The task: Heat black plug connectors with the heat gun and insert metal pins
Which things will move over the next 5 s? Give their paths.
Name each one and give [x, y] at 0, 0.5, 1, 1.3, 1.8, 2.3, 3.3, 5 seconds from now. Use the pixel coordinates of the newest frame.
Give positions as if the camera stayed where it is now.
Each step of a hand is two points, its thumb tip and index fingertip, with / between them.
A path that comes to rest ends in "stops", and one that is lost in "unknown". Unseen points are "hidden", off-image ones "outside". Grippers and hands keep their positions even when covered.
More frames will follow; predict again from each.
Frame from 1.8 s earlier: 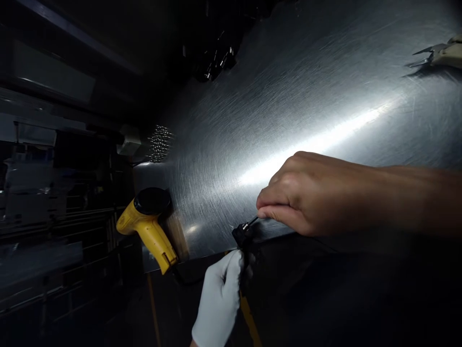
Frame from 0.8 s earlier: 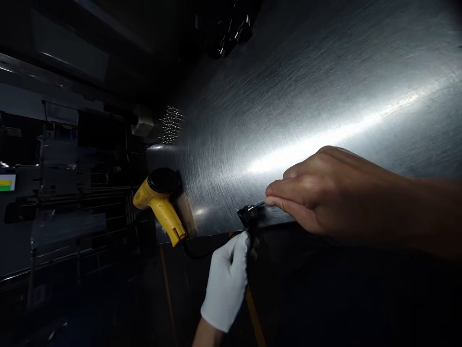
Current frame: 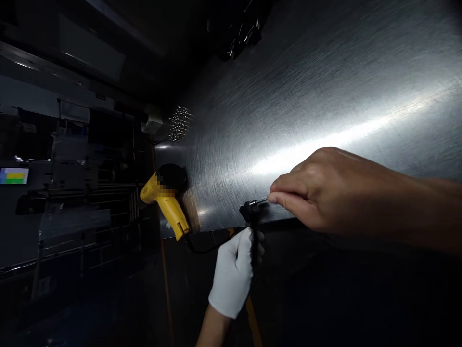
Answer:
thin metal rod tool: [269, 200] [272, 198] [277, 199] [273, 195] [272, 197] [268, 199] [267, 208] [146, 125]
red and black pliers: [253, 235] [245, 233] [245, 234] [245, 232] [251, 230] [255, 231] [256, 225] hidden
black plug connector: [250, 210] [256, 214] [265, 216] [264, 212] [256, 212] [258, 214] [260, 207] hidden
left hand: [250, 230]/[254, 255] [251, 234]/[250, 252] [253, 237]/[250, 245] [254, 234]/[247, 252] [252, 230]/[260, 243] [253, 228]/[267, 235] [255, 226]/[270, 232] unknown
right hand: [278, 199]/[307, 215] [280, 193]/[293, 207] [286, 193]/[316, 185] [283, 191]/[304, 189] [277, 192]/[277, 202] [269, 202]/[286, 202] [266, 213]/[284, 221] [133, 127]/[128, 111]

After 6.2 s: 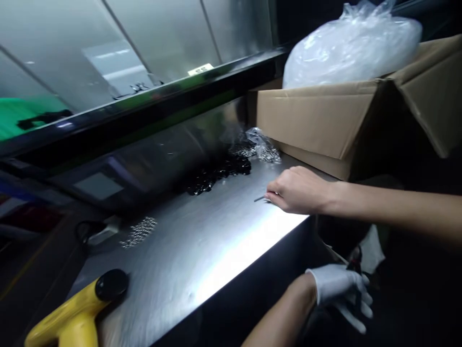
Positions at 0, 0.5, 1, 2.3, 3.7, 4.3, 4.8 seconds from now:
thin metal rod tool: [264, 197] [216, 201] [201, 195] [206, 194] [208, 191] [205, 196] [212, 186]
red and black pliers: [353, 268] [198, 230] [189, 213] [197, 210] [194, 205] [203, 201] [203, 200]
left hand: [360, 294]/[367, 286] [203, 239]/[205, 231] [191, 216]/[182, 215] [198, 216]/[190, 218] [194, 214]/[186, 209] [204, 205]/[197, 206] [206, 204]/[197, 207]
right hand: [267, 194]/[278, 199] [226, 208]/[229, 202] [214, 202]/[216, 196] [217, 201]/[220, 195] [215, 200]/[219, 196] [214, 200]/[217, 196] [219, 195]/[222, 190]

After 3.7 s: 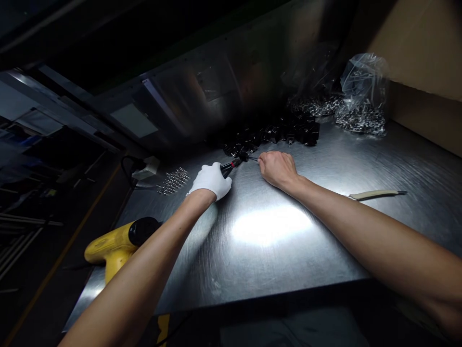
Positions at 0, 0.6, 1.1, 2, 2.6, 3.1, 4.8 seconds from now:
yellow heat gun: [118, 246] [118, 246] [118, 246] [118, 246] [118, 246] [123, 254] hidden
thin metal rod tool: [257, 159] [253, 166] [264, 152] [269, 141] [232, 197] [167, 273] hidden
red and black pliers: [230, 167] [241, 164] [242, 164] [231, 177] outside outside [149, 260]
black plug connector: [243, 156] [254, 153] [255, 155] [244, 161] [130, 327] outside [139, 248]
left hand: [228, 178]/[220, 168] [243, 170]/[233, 169] [244, 170]/[233, 169] [237, 182]/[234, 188] outside/[157, 340] outside [140, 260]/[167, 249]
right hand: [257, 168]/[262, 163] [255, 168]/[260, 163] [262, 162]/[267, 156] [264, 160]/[267, 151] [250, 186]/[252, 186] [125, 285]/[142, 268] unknown

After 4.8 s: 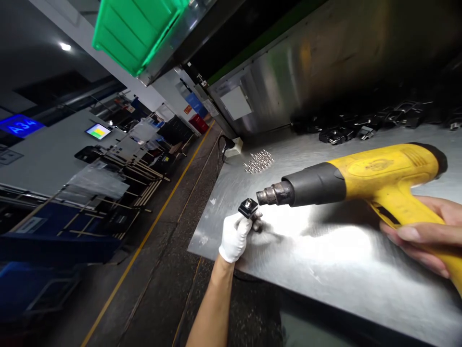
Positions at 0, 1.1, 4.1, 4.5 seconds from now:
left hand: [248, 218]/[260, 216] [250, 219]/[261, 217] [247, 215]/[245, 209] [248, 216]/[243, 211]

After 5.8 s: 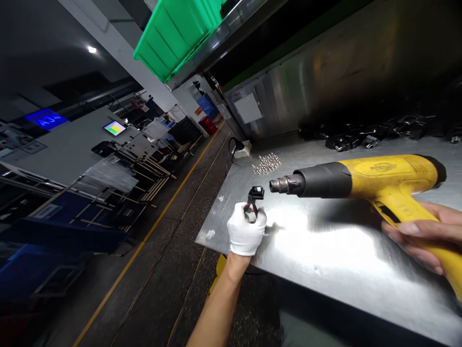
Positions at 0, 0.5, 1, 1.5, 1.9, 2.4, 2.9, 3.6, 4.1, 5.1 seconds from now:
red and black pliers: [250, 207] [248, 230] [251, 210] [258, 207] [260, 205] stops
black plug connector: [257, 193] [256, 219] [252, 194] [263, 189] [265, 189] stops
left hand: [260, 210]/[252, 210] [264, 223]/[260, 229] [262, 208]/[262, 217] [268, 203]/[268, 211] [269, 203]/[269, 212] [270, 204]/[268, 214] [269, 204]/[268, 214] [270, 203]/[269, 213] [268, 205]/[271, 212] [268, 206]/[270, 212]
right hand: [399, 224]/[397, 238] [399, 224]/[397, 239] [401, 225]/[396, 236] [401, 223]/[394, 233] [400, 224]/[394, 233] [402, 224]/[395, 233] [401, 224]/[393, 232] stops

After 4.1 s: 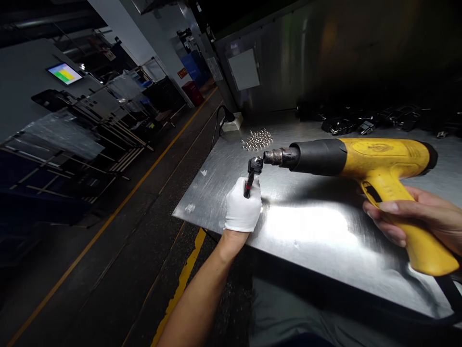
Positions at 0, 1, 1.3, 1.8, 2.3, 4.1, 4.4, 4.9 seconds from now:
yellow heat gun: [376, 161] [376, 161] [375, 161] [373, 161] [369, 161] [212, 169] stops
thin metal rod tool: hidden hidden hidden hidden hidden [376, 161] [376, 159] [397, 169]
red and black pliers: [249, 182] [249, 183] [244, 184] [239, 182] [239, 180] hidden [285, 192] [296, 182]
black plug connector: [256, 166] [255, 166] [254, 167] [250, 170] [250, 171] hidden [305, 181] [315, 180]
left hand: [255, 181]/[257, 189] [255, 183]/[256, 189] [256, 182]/[254, 191] [259, 187]/[251, 197] [257, 190]/[249, 198] unknown
right hand: [381, 206]/[371, 213] [377, 204]/[370, 211] [377, 203]/[370, 212] [376, 203]/[371, 213] [373, 202]/[369, 209] [296, 182]/[300, 170] [366, 168]/[371, 157] [393, 179]/[373, 169]

